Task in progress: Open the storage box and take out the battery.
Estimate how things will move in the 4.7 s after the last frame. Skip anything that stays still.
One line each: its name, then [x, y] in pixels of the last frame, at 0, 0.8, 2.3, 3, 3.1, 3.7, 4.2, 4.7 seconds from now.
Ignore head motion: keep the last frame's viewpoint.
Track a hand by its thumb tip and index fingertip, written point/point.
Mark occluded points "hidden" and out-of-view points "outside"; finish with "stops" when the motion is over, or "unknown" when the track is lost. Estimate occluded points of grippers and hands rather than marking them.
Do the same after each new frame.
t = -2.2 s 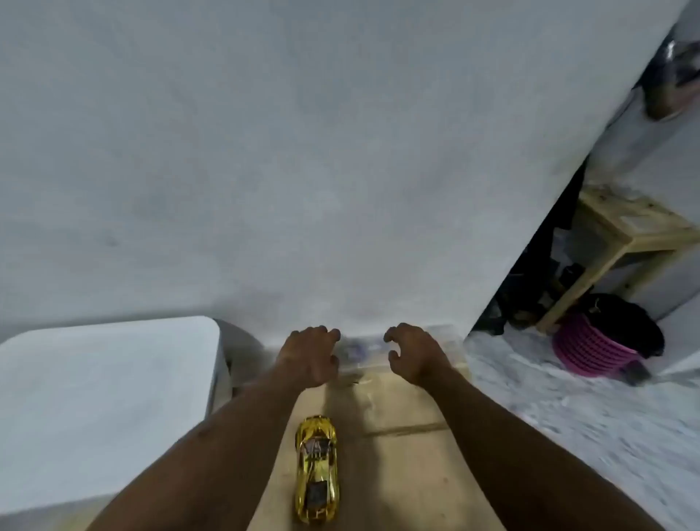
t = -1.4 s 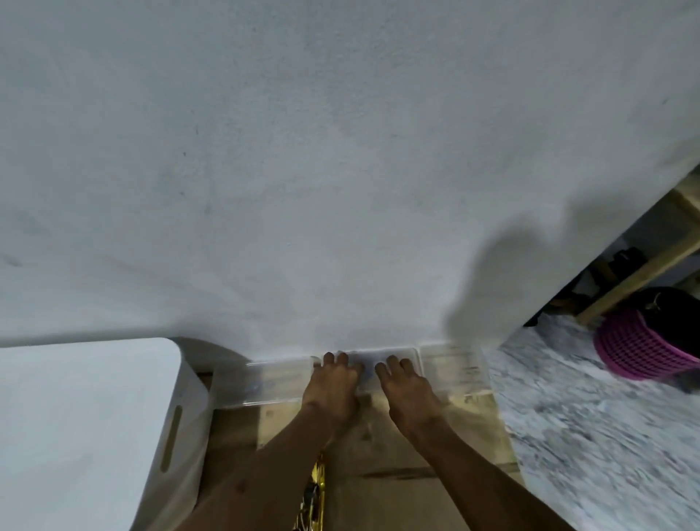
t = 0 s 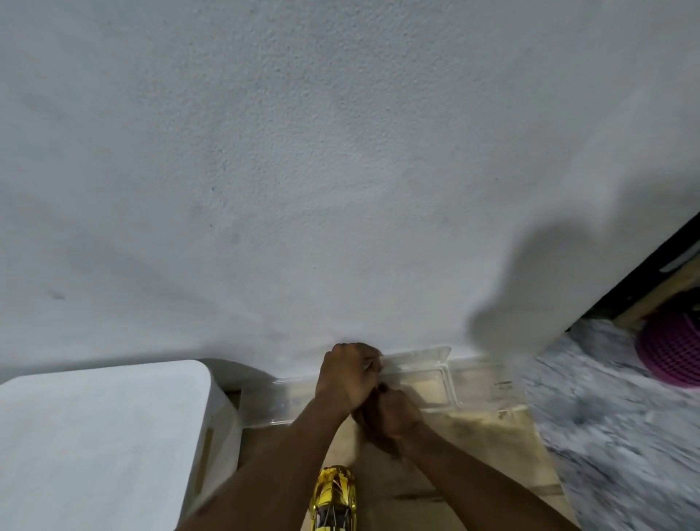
clear-handled screwdriver: hidden hidden hidden hidden hidden hidden [278, 415] [365, 522]
clear plastic box lid: [402, 360] [391, 385] [398, 395] stops
clear plastic box lid: [281, 399] [281, 399] [281, 399] [285, 400] [283, 398] [296, 374] [294, 379] [289, 408]
left hand: [378, 353]/[382, 349] [375, 375]/[377, 365] [300, 429]/[301, 391] [269, 413]/[279, 383] [269, 406]/[282, 375] [269, 370]/[272, 359] [267, 389]/[278, 365] outside/[297, 517]
right hand: [357, 400]/[367, 392] [387, 486]/[404, 476] [355, 427]/[347, 408] [314, 418]/[297, 386] [313, 422]/[294, 382] [288, 389]/[286, 378] [291, 421]/[278, 407] outside/[376, 522]

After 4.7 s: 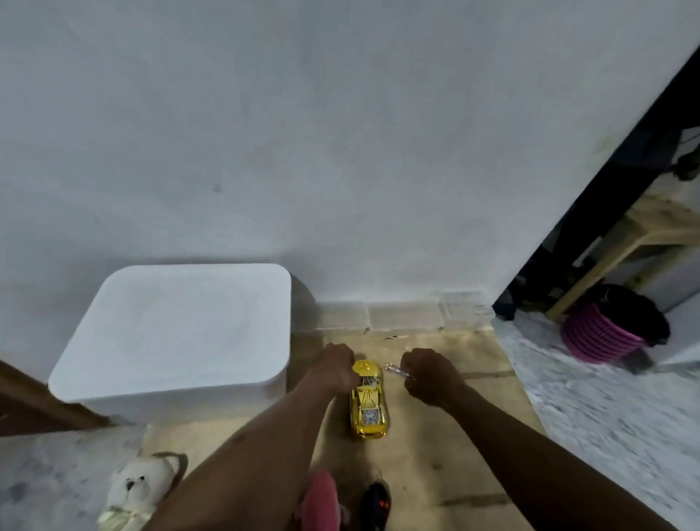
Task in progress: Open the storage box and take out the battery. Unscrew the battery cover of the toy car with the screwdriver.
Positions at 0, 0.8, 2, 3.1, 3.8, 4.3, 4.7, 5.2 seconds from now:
gold toy car: [369, 400] [375, 402] [385, 344] [383, 344] [381, 347] [379, 348] [382, 346] [374, 344]
clear-handled screwdriver: [398, 371] [427, 369] [429, 271] [426, 274] [415, 287] [406, 288] stops
left hand: [356, 376]/[350, 372] [392, 400]/[370, 366] [378, 330]/[384, 317] [389, 330]/[389, 319] [389, 325]/[386, 323] [382, 324]/[382, 321] [387, 343]/[378, 317] [372, 341]/[363, 320]
right hand: [411, 378]/[405, 371] [432, 380]/[422, 359] [430, 274]/[446, 225] [422, 278]/[447, 231] [411, 291]/[426, 245] [400, 295]/[410, 253] [405, 286]/[409, 250] [397, 285]/[407, 253]

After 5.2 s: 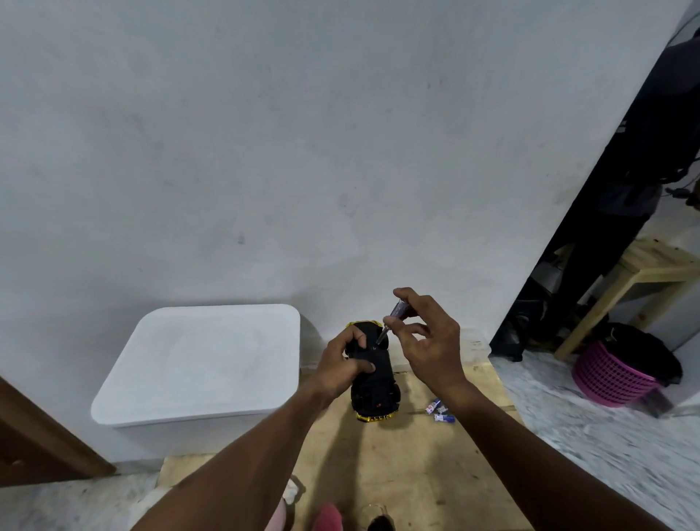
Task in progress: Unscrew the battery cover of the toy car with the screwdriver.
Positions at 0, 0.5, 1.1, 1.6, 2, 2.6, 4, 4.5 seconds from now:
gold toy car: [373, 372] [370, 374] [367, 374] [366, 375] [364, 373] [361, 372] stops
clear-handled screwdriver: [394, 320] [386, 320] [381, 318] [380, 321] [378, 317] [377, 317] [375, 318] [371, 318]
black battery cover: [375, 369] [372, 371] [369, 371] [368, 372] [367, 370] [364, 368] [360, 369] [359, 371]
left hand: [370, 369]/[362, 350] [370, 373]/[360, 352] [368, 374]/[356, 351] [365, 376]/[355, 352] [363, 374]/[352, 350] [360, 371]/[351, 348] [349, 377]/[344, 349] [349, 379]/[345, 350]
right hand: [389, 318]/[395, 290] [387, 319]/[387, 290] [385, 320]/[385, 283] [384, 319]/[381, 287] [384, 319]/[379, 284] [375, 317]/[380, 280] [375, 313]/[381, 285] [379, 315]/[376, 279]

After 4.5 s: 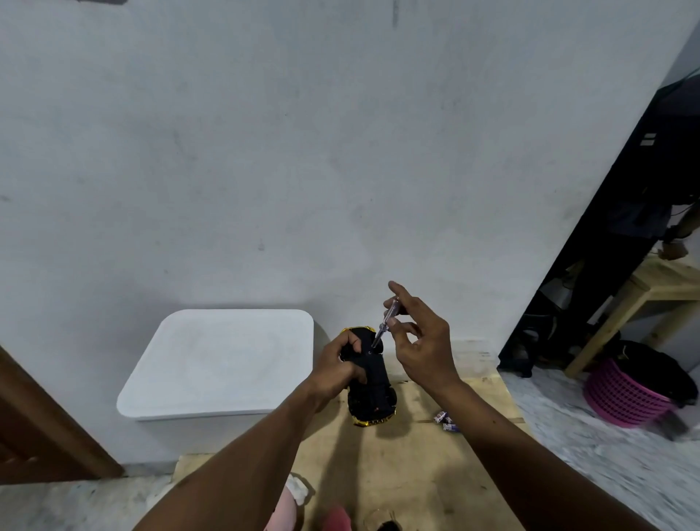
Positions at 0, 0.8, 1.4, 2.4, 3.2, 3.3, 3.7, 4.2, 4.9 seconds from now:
gold toy car: [370, 378] [374, 395] [381, 396] [367, 397] [375, 397] stops
clear-handled screwdriver: [387, 320] [442, 465] [442, 490] [442, 490] [413, 330] [404, 330] [398, 333] [393, 339] [388, 333]
black battery cover: [372, 373] [375, 391] [380, 393] [368, 395] [377, 395] [378, 395] [376, 394] stops
left hand: [362, 381]/[359, 353] [357, 374]/[365, 370] [362, 378]/[385, 355] [366, 379]/[364, 368] [375, 379]/[379, 372] [374, 379]/[378, 371] [373, 377]/[376, 369] stops
right hand: [393, 320]/[390, 285] [437, 465]/[431, 440] [381, 379]/[373, 362] [429, 425]/[423, 412] [412, 338]/[429, 296] [404, 337]/[421, 295] [399, 341]/[413, 298] [393, 344]/[404, 306] [386, 335]/[393, 302]

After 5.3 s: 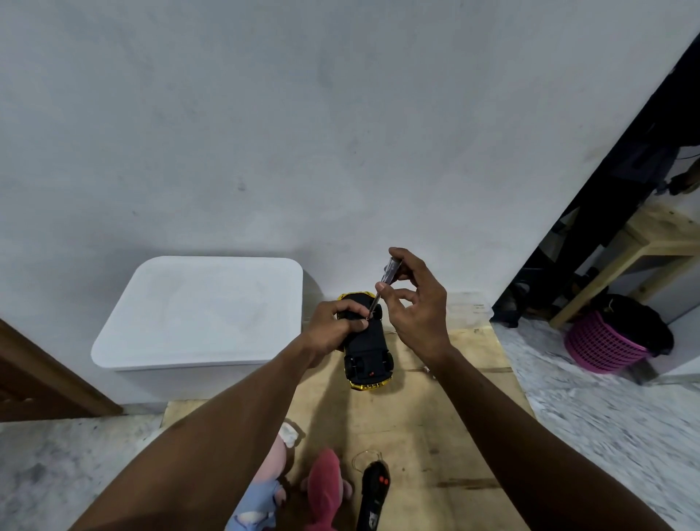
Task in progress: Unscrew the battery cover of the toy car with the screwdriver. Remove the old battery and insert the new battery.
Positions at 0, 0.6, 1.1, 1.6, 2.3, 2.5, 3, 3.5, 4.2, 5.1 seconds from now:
gold toy car: [366, 342] [365, 340] [364, 341] [365, 343] [363, 352] [366, 352] [367, 360] [360, 350] [372, 351] [370, 347]
clear-handled screwdriver: [385, 282] [382, 275] [378, 280] [386, 280] [429, 436] [432, 441] stops
black battery cover: [367, 338] [365, 336] [365, 337] [367, 340] [363, 346] [366, 346] [367, 343] [418, 369] [408, 419] [408, 419]
blue AA battery: hidden hidden hidden hidden hidden hidden hidden [356, 336] [370, 337] [368, 335]
blue AA battery: hidden hidden hidden hidden hidden hidden hidden [358, 344] [373, 346] [371, 344]
left hand: [367, 323]/[369, 316] [366, 320]/[368, 312] [365, 322]/[365, 315] [365, 324]/[367, 317] [340, 330]/[365, 316] [342, 331]/[369, 312] [339, 338]/[366, 309] [337, 330]/[343, 302] [353, 331]/[358, 300] [358, 327]/[356, 305]
right hand: [383, 284]/[391, 249] [383, 282]/[395, 243] [375, 281]/[385, 249] [392, 279]/[401, 240] [424, 414]/[426, 391] [403, 337]/[402, 323] [359, 341]/[357, 331] [429, 359]/[417, 356] [387, 332]/[383, 323] [372, 327]/[376, 326]

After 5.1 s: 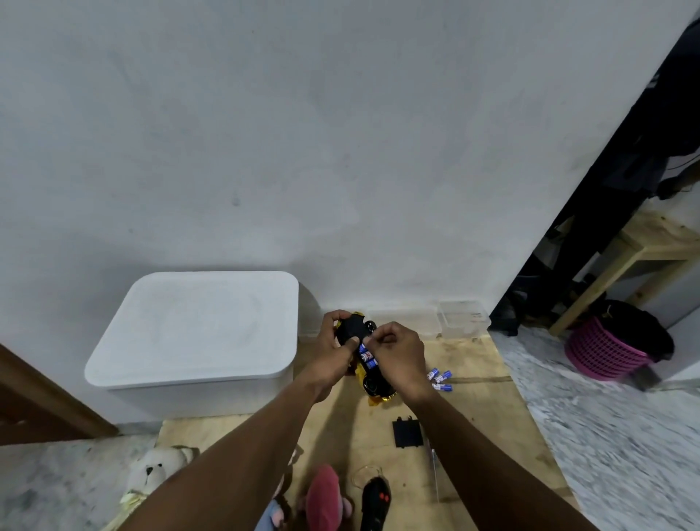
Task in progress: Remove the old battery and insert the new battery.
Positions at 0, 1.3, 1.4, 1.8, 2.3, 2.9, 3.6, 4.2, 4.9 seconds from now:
gold toy car: [366, 359] [366, 357] [366, 358] [362, 357] [362, 350] [356, 342] [359, 386] [354, 408] [371, 420]
blue AA battery: [364, 347] [386, 342] [393, 338] [405, 341] [420, 344] [387, 349] [417, 362] [416, 377] hidden
blue AA battery: [367, 356] [367, 342] [369, 345] [370, 342] [413, 354] [412, 362] [412, 370] hidden hidden
blue AA battery: [371, 363] [369, 361] [370, 361] [365, 358] [367, 354] [365, 346] [413, 357] hidden hidden
left hand: [354, 339]/[352, 317] [353, 334]/[351, 310] [351, 334]/[350, 311] [346, 332]/[344, 312] [346, 329]/[347, 303] [344, 325]/[348, 300] [345, 361]/[345, 345] [341, 390]/[337, 373] [442, 324]/[437, 309]
right hand: [368, 339]/[372, 337] [369, 335]/[356, 332] [374, 332]/[363, 337] [374, 338]/[366, 341] [401, 326]/[409, 333] [372, 333]/[372, 339] [404, 340]/[398, 344] [402, 351]/[400, 353] [470, 336]/[482, 332]

